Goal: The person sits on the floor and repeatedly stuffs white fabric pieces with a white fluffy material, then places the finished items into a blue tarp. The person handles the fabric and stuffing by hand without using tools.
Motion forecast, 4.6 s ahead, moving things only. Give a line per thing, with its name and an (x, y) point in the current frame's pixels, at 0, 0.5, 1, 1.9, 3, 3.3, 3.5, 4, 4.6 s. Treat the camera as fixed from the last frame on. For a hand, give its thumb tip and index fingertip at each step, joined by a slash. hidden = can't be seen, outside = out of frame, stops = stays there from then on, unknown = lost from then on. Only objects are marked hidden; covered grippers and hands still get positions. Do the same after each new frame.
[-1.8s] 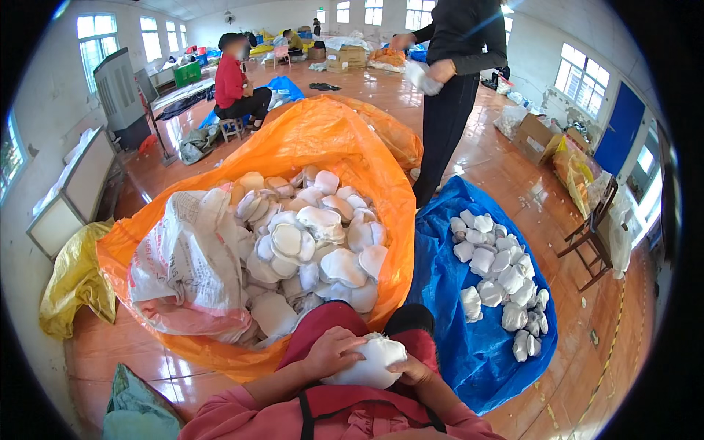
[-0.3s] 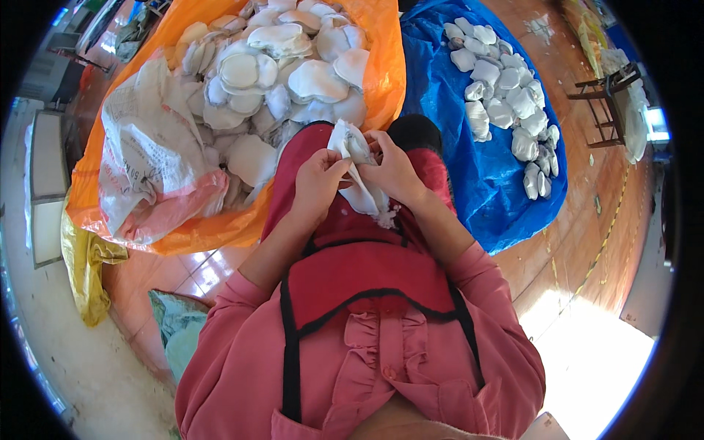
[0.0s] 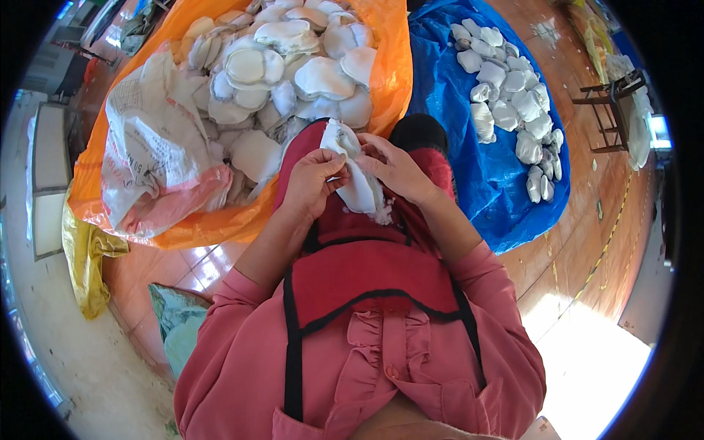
white padded fabric piece: (353, 173) (345, 176) (346, 175) (326, 181) (300, 142) (282, 124) (289, 133) (311, 149) (330, 206)
left hand: (341, 157)/(340, 161) (337, 161)/(326, 155) (340, 166)/(325, 159) (306, 203)/(307, 187) (294, 129)/(293, 115) (273, 110)/(276, 97) (277, 121)/(282, 103) (322, 172)/(315, 137) (327, 238)/(353, 199)
right hand: (357, 164)/(357, 139) (347, 168)/(346, 142) (351, 169)/(348, 135) (325, 169)/(319, 135) (316, 121)/(317, 106) (316, 117)/(316, 98) (319, 117)/(320, 101) (326, 136)/(327, 125) (332, 140)/(316, 150)

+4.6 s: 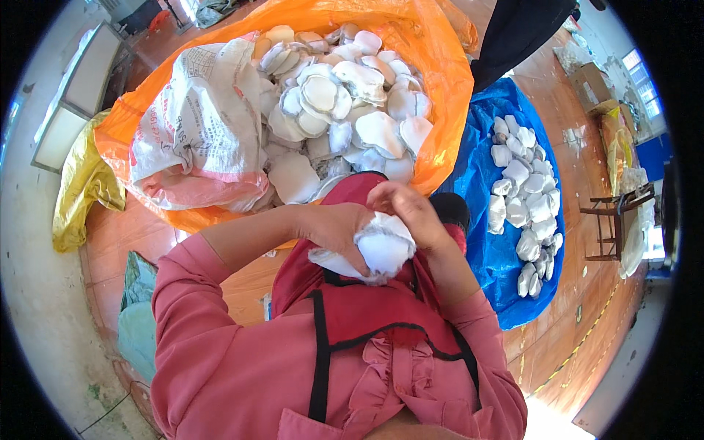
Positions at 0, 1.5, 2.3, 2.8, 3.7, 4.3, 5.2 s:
white padded fabric piece: (372, 249) (379, 222) (372, 233) (372, 230) (363, 217) (353, 223) (359, 235)
left hand: (362, 275)/(392, 249) (383, 232)/(384, 206) (376, 245)/(377, 214) (373, 239)/(364, 211) (366, 198)/(366, 190) (355, 205)/(355, 209) (346, 228)/(349, 221)
right hand: (396, 195)/(375, 197) (382, 224)/(373, 198) (374, 237)/(373, 214) (370, 233)/(379, 214) (360, 209)/(371, 197) (351, 218)/(363, 201) (360, 237)/(359, 212)

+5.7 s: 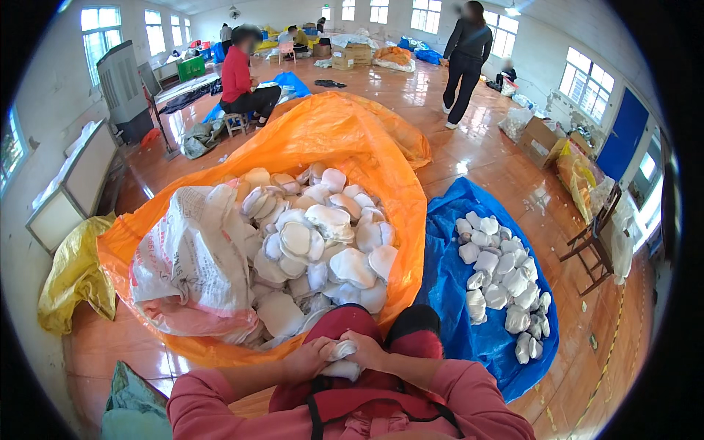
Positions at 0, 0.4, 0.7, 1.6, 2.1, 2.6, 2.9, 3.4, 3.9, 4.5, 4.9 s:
white padded fabric piece: (342, 359) (347, 353) (349, 350) (338, 349) (333, 347) (338, 349) (334, 343) (333, 339) (335, 349) (337, 353) (341, 353)
left hand: (329, 364)/(336, 347) (336, 356)/(341, 339) (338, 350)/(341, 332) (329, 340)/(326, 322) (320, 334)/(322, 321) (324, 337)/(326, 321) (324, 334)/(317, 315) (325, 331)/(315, 316) (331, 330)/(322, 320) (328, 337)/(328, 325) (339, 336)/(333, 335)
right hand: (343, 356)/(341, 341) (347, 347)/(343, 336) (349, 342)/(344, 332) (340, 346)/(337, 326) (336, 336)/(337, 327) (335, 341)/(339, 331) (338, 335)/(340, 325) (338, 335)/(341, 319) (338, 341)/(339, 326) (335, 341)/(342, 332) (339, 337)/(343, 331)

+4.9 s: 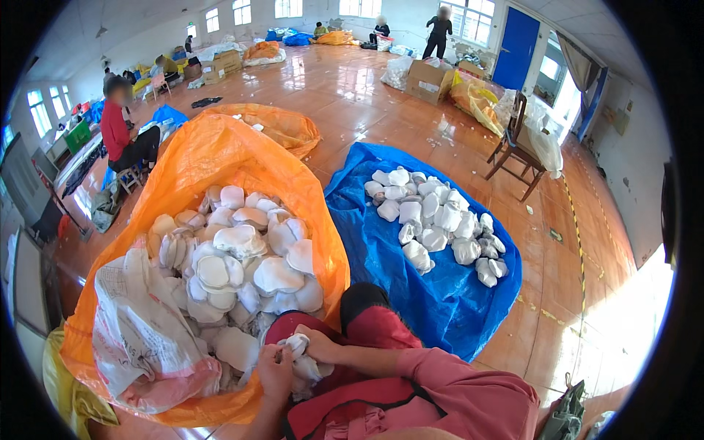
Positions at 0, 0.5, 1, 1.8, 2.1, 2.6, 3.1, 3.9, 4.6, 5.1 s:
right hand: (294, 347)/(295, 340) (288, 344)/(287, 331) (288, 352)/(285, 336) (294, 357)/(286, 342) (290, 350)/(287, 340) (285, 347)/(286, 338) (285, 348)/(281, 338) (290, 351)/(287, 343) (291, 353)/(290, 343) (296, 357)/(296, 347)

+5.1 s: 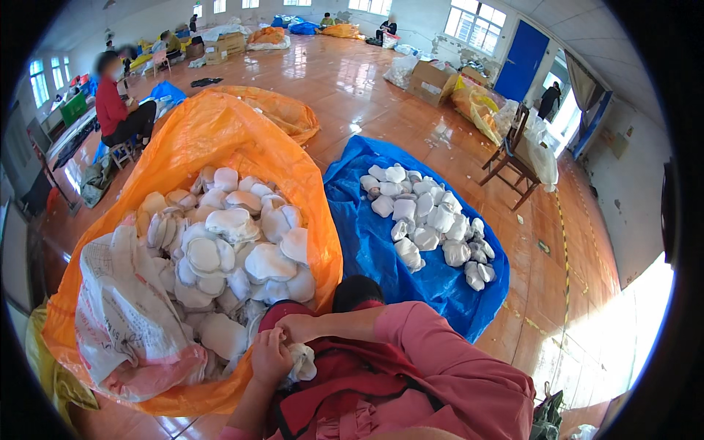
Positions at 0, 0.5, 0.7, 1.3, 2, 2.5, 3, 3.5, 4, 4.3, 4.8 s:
white padded fabric piece: (300, 363) (285, 362) (288, 363) (294, 367) (290, 364) (282, 359) (282, 362) (283, 359) (284, 359) (283, 349) (286, 337)
left hand: (280, 342)/(281, 333) (268, 346)/(269, 342) (275, 349)/(271, 343) (281, 355)/(273, 348) (280, 350)/(270, 345) (268, 345)/(259, 339) (265, 345)/(259, 338) (263, 337)/(260, 338) (267, 332)/(263, 334) (267, 327)/(261, 326) (281, 314)/(268, 300)
right hand: (284, 348)/(284, 338) (283, 345)/(285, 337) (283, 344)/(286, 338) (288, 351)/(289, 344) (282, 346)/(283, 338) (269, 336)/(272, 329) (271, 345)/(270, 336) (269, 341)/(274, 334) (269, 336)/(276, 331) (274, 328)/(278, 324) (279, 313)/(278, 304)

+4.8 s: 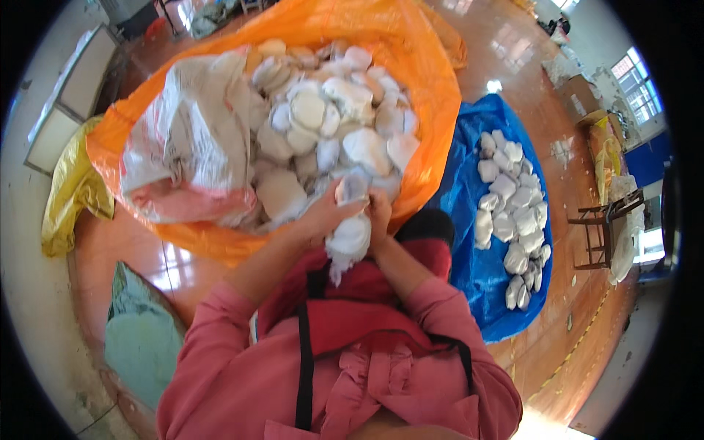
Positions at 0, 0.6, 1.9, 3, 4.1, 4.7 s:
white padded fabric piece: (349, 228) (336, 205) (297, 229) (315, 256) stops
left hand: (363, 202)/(355, 182) (328, 214)/(327, 175) (332, 258)/(341, 223) (325, 244)/(320, 239) (317, 242)/(311, 242) (325, 236)/(318, 235)
right hand: (356, 201)/(360, 192) (332, 218)/(339, 190) (331, 252)/(339, 238) (336, 258)/(338, 243) (332, 264)/(336, 246) (334, 256)/(332, 238)

